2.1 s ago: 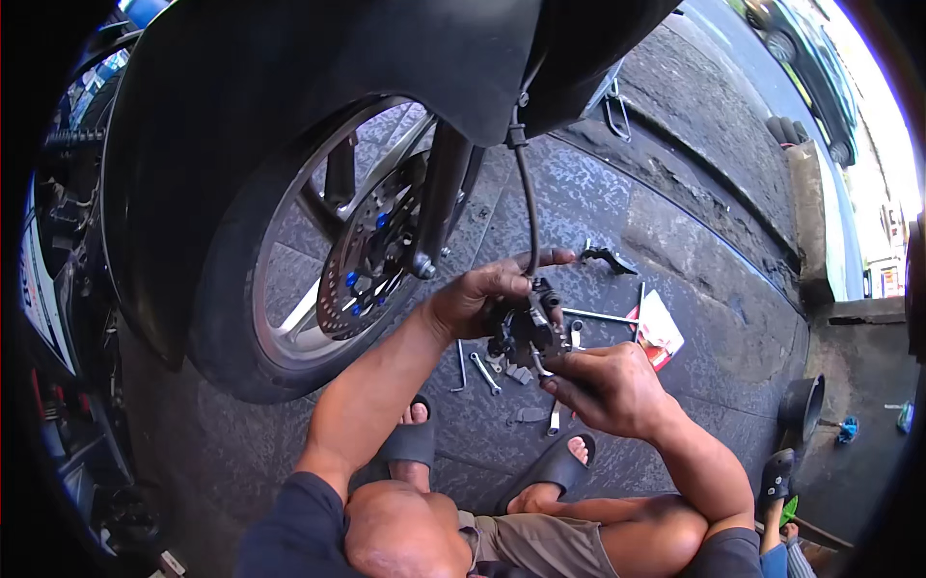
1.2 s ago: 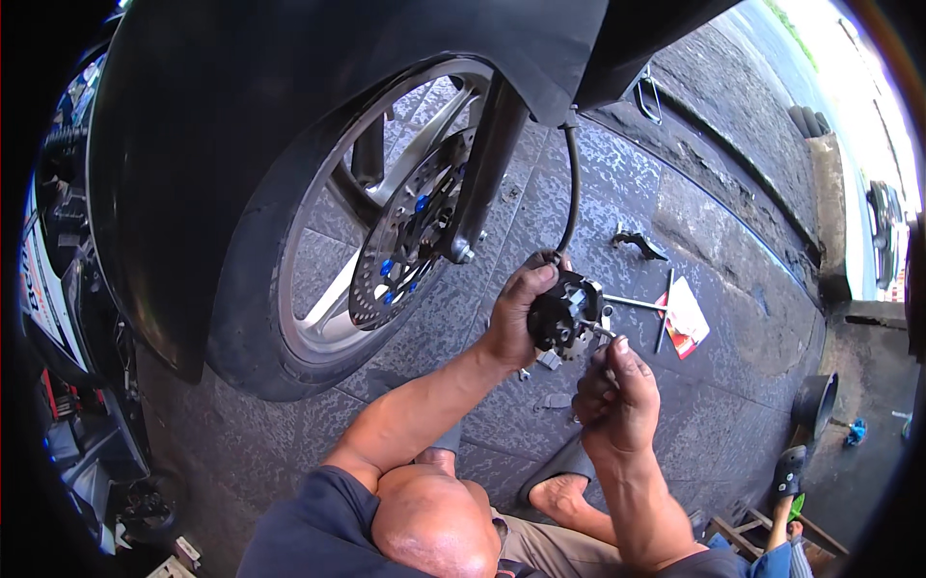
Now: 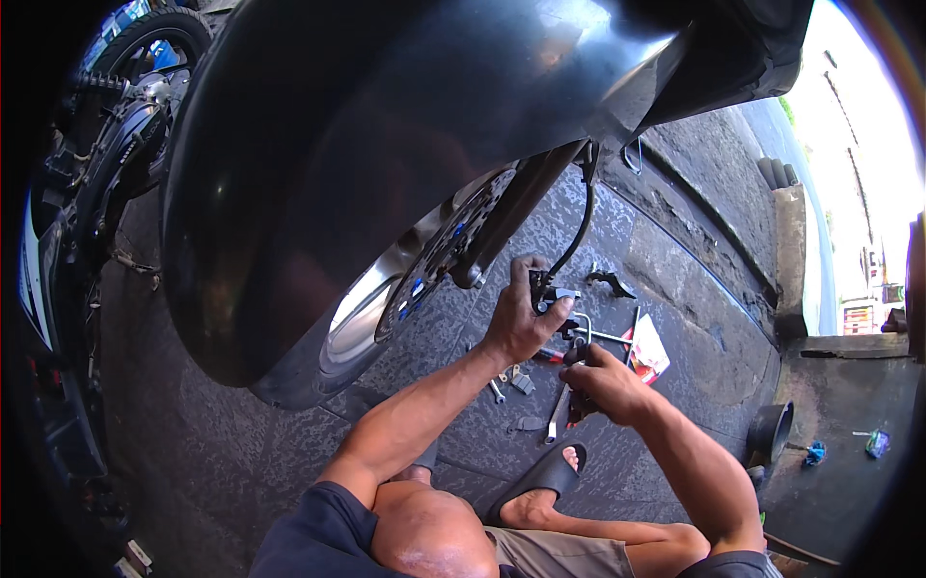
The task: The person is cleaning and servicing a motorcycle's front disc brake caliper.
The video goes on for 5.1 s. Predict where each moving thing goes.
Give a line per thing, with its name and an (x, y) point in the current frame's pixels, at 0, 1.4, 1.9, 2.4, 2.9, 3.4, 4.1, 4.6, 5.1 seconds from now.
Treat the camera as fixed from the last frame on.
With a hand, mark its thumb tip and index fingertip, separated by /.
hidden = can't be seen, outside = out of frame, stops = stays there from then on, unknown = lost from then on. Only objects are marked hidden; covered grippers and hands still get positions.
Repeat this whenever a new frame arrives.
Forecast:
black brake caliper on hose: (551, 299) (561, 332) (550, 330) (553, 335) (554, 320) (555, 323) (557, 309) (565, 311) (571, 334)
long silver L-shaped hex key: (586, 332) (613, 295) (610, 325) (607, 348) (589, 332) (599, 372) (609, 366) (586, 294) (610, 288)
left hand: (571, 301)/(546, 265) (569, 290)/(570, 297) (551, 291)/(567, 295) (551, 286)/(562, 297) (546, 273)/(552, 283) (540, 282)/(558, 289) (542, 262)/(561, 281) (558, 285)/(553, 283) (563, 301)/(567, 296)
right hand: (564, 374)/(571, 371) (613, 262)/(603, 291) (618, 248)/(637, 223) (584, 351)/(615, 334) (597, 326)/(595, 361) (604, 349)/(584, 369) (589, 408)/(596, 346) (587, 257)/(584, 296) (649, 234)/(643, 270)

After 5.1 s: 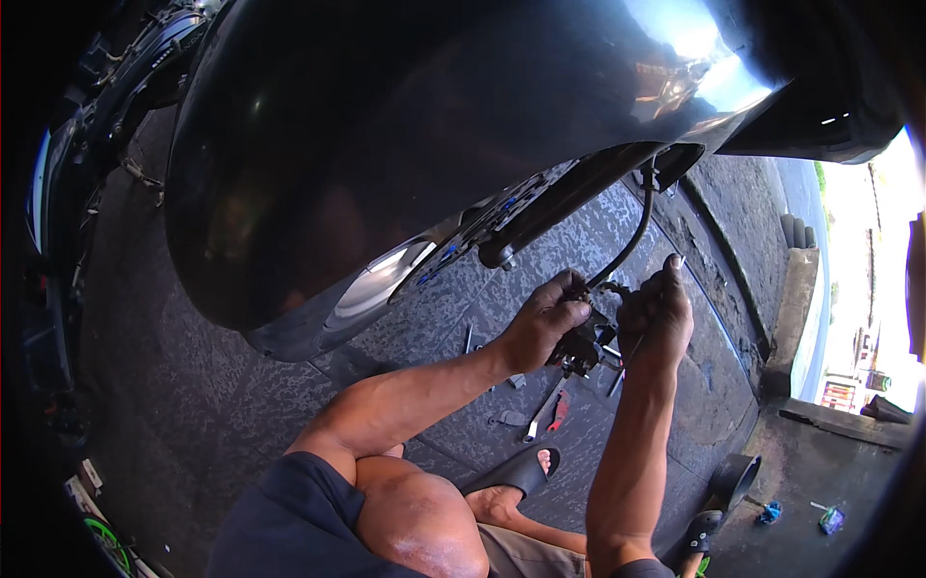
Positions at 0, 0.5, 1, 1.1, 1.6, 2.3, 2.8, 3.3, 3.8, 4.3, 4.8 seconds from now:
black brake caliper on hose: (582, 340) (582, 335) (573, 315) (573, 316) (569, 311) (563, 296) (566, 312) (584, 327) (579, 328) (568, 326) (564, 328)
long silver L-shaped hex key: (632, 302) (657, 302) (607, 332) (607, 332) (596, 335) (596, 377) (585, 413) (616, 385) (583, 364) (663, 335) (633, 355)
small silver sprocket: hidden (583, 374) hidden hidden hidden hidden (576, 348) (578, 351) (580, 355) stops
left hand: (582, 304)/(585, 300) (579, 288)/(596, 309) (562, 276)/(567, 286) (563, 277)/(567, 286) (559, 274)/(558, 283) (548, 252)/(559, 266) (559, 270)/(576, 290) (571, 291)/(575, 299) (568, 289)/(579, 297) (561, 279)/(583, 295) (561, 277)/(583, 298)
right hand: (679, 258)/(666, 292) (604, 367)/(634, 328) (608, 329)/(614, 353) (609, 330)/(615, 354) (606, 329)/(588, 347) (605, 368)/(608, 318) (586, 395)/(591, 360) (602, 371)/(611, 357) (608, 367)/(595, 354) (667, 344)/(665, 325) (645, 378)/(640, 353)

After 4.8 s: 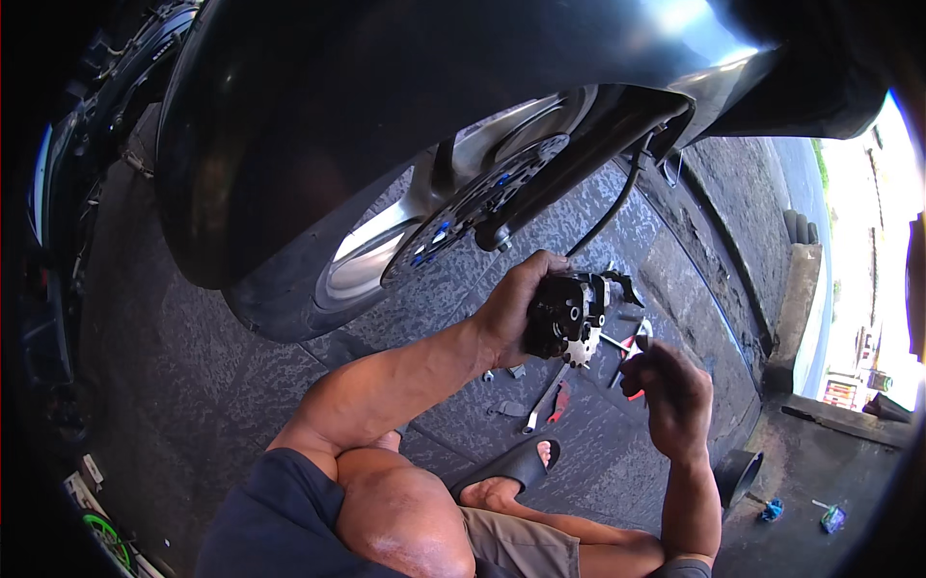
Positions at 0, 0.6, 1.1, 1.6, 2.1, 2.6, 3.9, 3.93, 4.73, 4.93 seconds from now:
black brake caliper on hose: (566, 312) (567, 319) (581, 324) (599, 320) (589, 329) (622, 354) (562, 320) (559, 318) (542, 301) (545, 299)
long silver L-shaped hex key: (637, 341) (628, 346) (627, 355) (624, 361) (612, 428) (618, 473) (623, 378) (655, 349) (624, 334) (606, 335)
small silver sprocket: (580, 347) (583, 357) (586, 365) (591, 362) (595, 360) hidden (587, 343) (585, 344) (564, 326) (568, 326)
left hand: (563, 260)/(586, 282) (567, 266)/(588, 290) (563, 276)/(583, 282) (585, 304)/(577, 277) (572, 287)/(584, 287) (606, 327)/(606, 302) (542, 270)/(579, 288) (542, 269)/(580, 286) (521, 257)/(550, 260) (522, 255)/(553, 257)
right hand: (650, 365)/(644, 339) (643, 366)/(636, 345) (628, 371)/(617, 361) (636, 354)/(618, 334) (578, 399)/(603, 374) (620, 419)/(633, 429) (644, 384)/(661, 356) (652, 375)/(663, 351) (630, 379)/(622, 359) (619, 366)/(622, 349)

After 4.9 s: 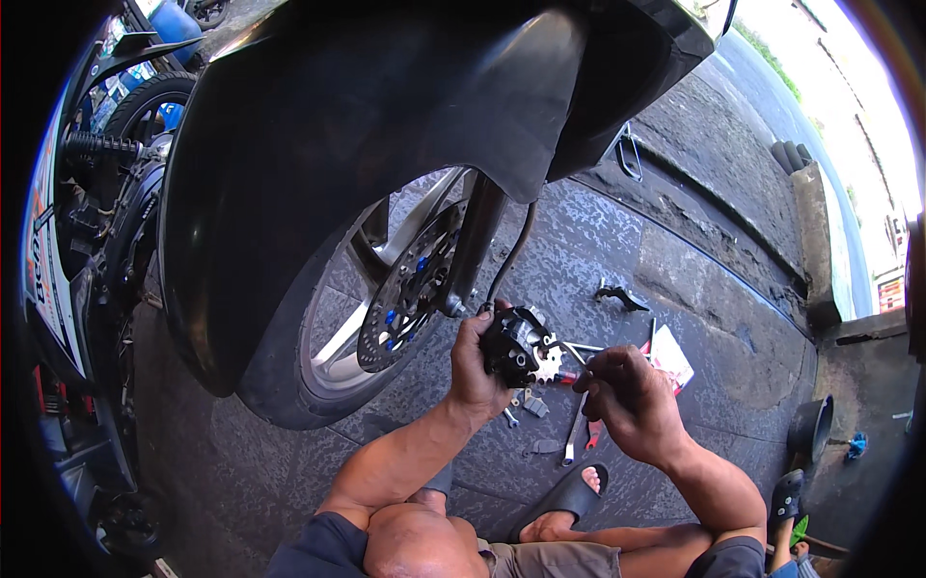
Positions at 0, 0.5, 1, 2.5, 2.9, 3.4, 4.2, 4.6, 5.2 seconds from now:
black brake caliper on hose: (515, 344) (523, 347) (549, 376) (541, 356) (539, 354) (537, 350) (542, 344) (504, 285) (509, 261)
long silver L-shaped hex key: (577, 360) (585, 369) (635, 332) (608, 390) (581, 372) (588, 425) hidden hidden hidden
small silver sprocket: (544, 361) (549, 362) hidden (560, 373) (561, 375) (554, 417) (537, 402) (558, 425) (558, 425)
left hand: (481, 312)/(512, 304) (482, 318)/(509, 305) (551, 323)/(572, 333) (517, 311)/(544, 315) (520, 311)/(545, 312) (522, 310)/(533, 305) (525, 307)/(537, 300) (522, 282)/(512, 273) (341, 393)/(340, 397)
right hand: (600, 384)/(595, 368) (593, 386)/(589, 364) (638, 323)/(630, 297) (582, 351)/(583, 370) (577, 372)/(582, 372) (555, 415)/(565, 414) (532, 408)/(543, 408) (542, 400)/(545, 381) (575, 385)/(579, 378)

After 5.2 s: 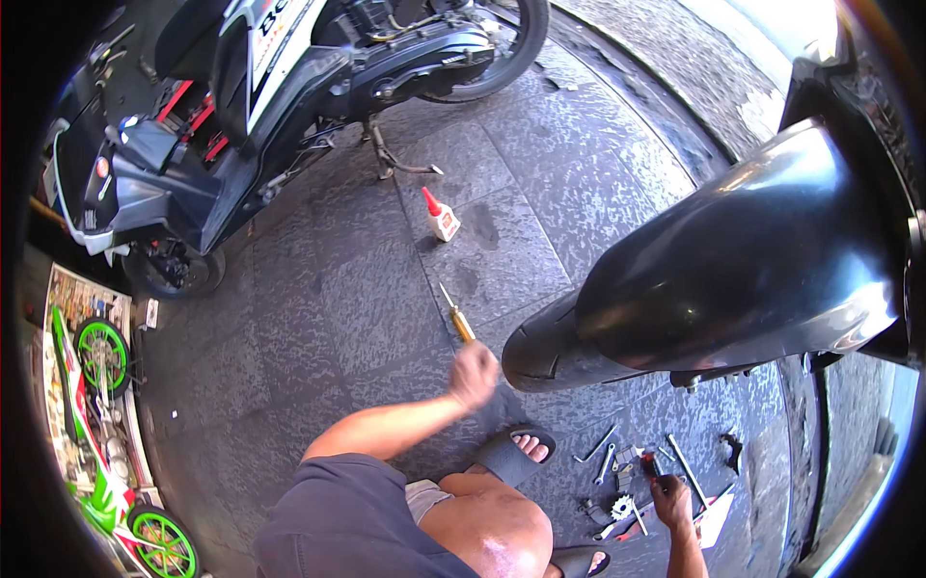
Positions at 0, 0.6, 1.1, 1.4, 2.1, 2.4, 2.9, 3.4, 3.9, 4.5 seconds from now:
black brake caliper on hose: (732, 376) (748, 362) (748, 362) (738, 379) (705, 435) (707, 439) (707, 438) (706, 435) stops
white oil bottle with red nozzle: (441, 220) (434, 353) (677, 478) (706, 507) (717, 516) (715, 517) (717, 517) (714, 517) (691, 529) (692, 528)
left hand: (504, 350)/(497, 351) (454, 344)/(445, 333) (715, 426)/(732, 375) (743, 388)/(746, 361) (709, 444)/(714, 410) (713, 447)/(714, 413) (712, 443)/(711, 410) (712, 440)/(710, 408) (717, 427)/(708, 402) (715, 424)/(711, 401)
right hand: (656, 487)/(660, 484) (614, 488)/(626, 470) (640, 496)/(657, 480) (672, 518)/(692, 500) (689, 542)/(702, 525) (690, 542)/(702, 526) (689, 540)/(700, 529) (686, 541)/(697, 530) (667, 554)/(678, 541) (667, 553)/(679, 544)

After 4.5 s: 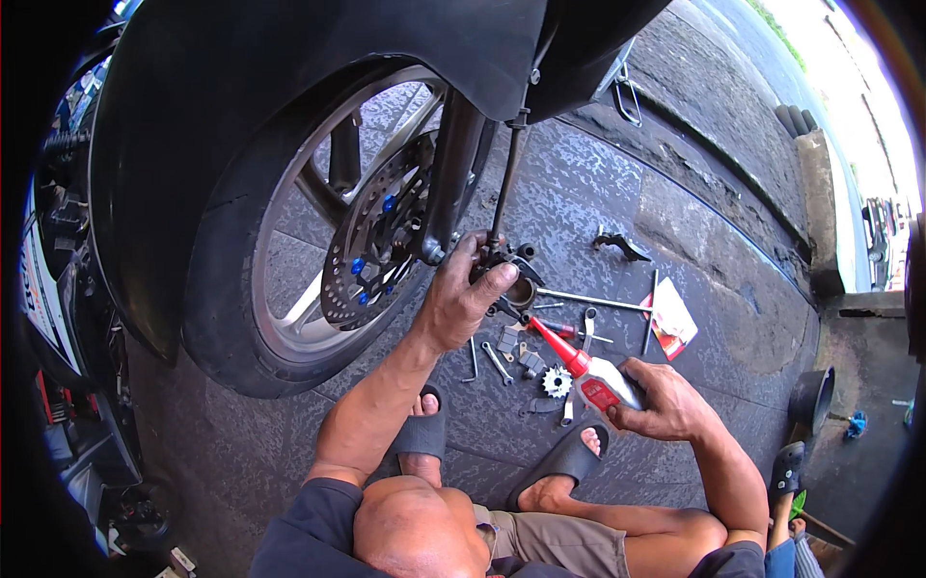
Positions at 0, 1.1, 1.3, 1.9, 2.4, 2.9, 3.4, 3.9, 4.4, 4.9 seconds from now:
black brake caliper on hose: (508, 280) (514, 288) (515, 287) (530, 300) (537, 298) (536, 292) (539, 292) (549, 291) (551, 275) (562, 284)
white oil bottle with red nozzle: (599, 381) (621, 262) stops
black caliper mounting bracket: (621, 244) (615, 242) (624, 239) (612, 316) (596, 311) (598, 299) (594, 289) (604, 280) (648, 304) (630, 291)
left hand: (509, 266)/(502, 242) (502, 274)/(502, 249) (508, 274)/(509, 249) (529, 298)/(519, 259) (547, 311)/(526, 261) (565, 324)/(534, 267) (557, 319)/(537, 272) (578, 337)/(545, 266) (560, 290)/(533, 256) (565, 290)/(540, 260)
right hand: (614, 412)/(626, 387) (626, 259)/(629, 237) (632, 252)/(636, 239) (628, 321)/(605, 314) (603, 324)/(590, 325) (588, 314)/(593, 302) (583, 301)/(598, 286) (591, 287)/(597, 291) (669, 286)/(641, 280) (654, 271)/(625, 267)

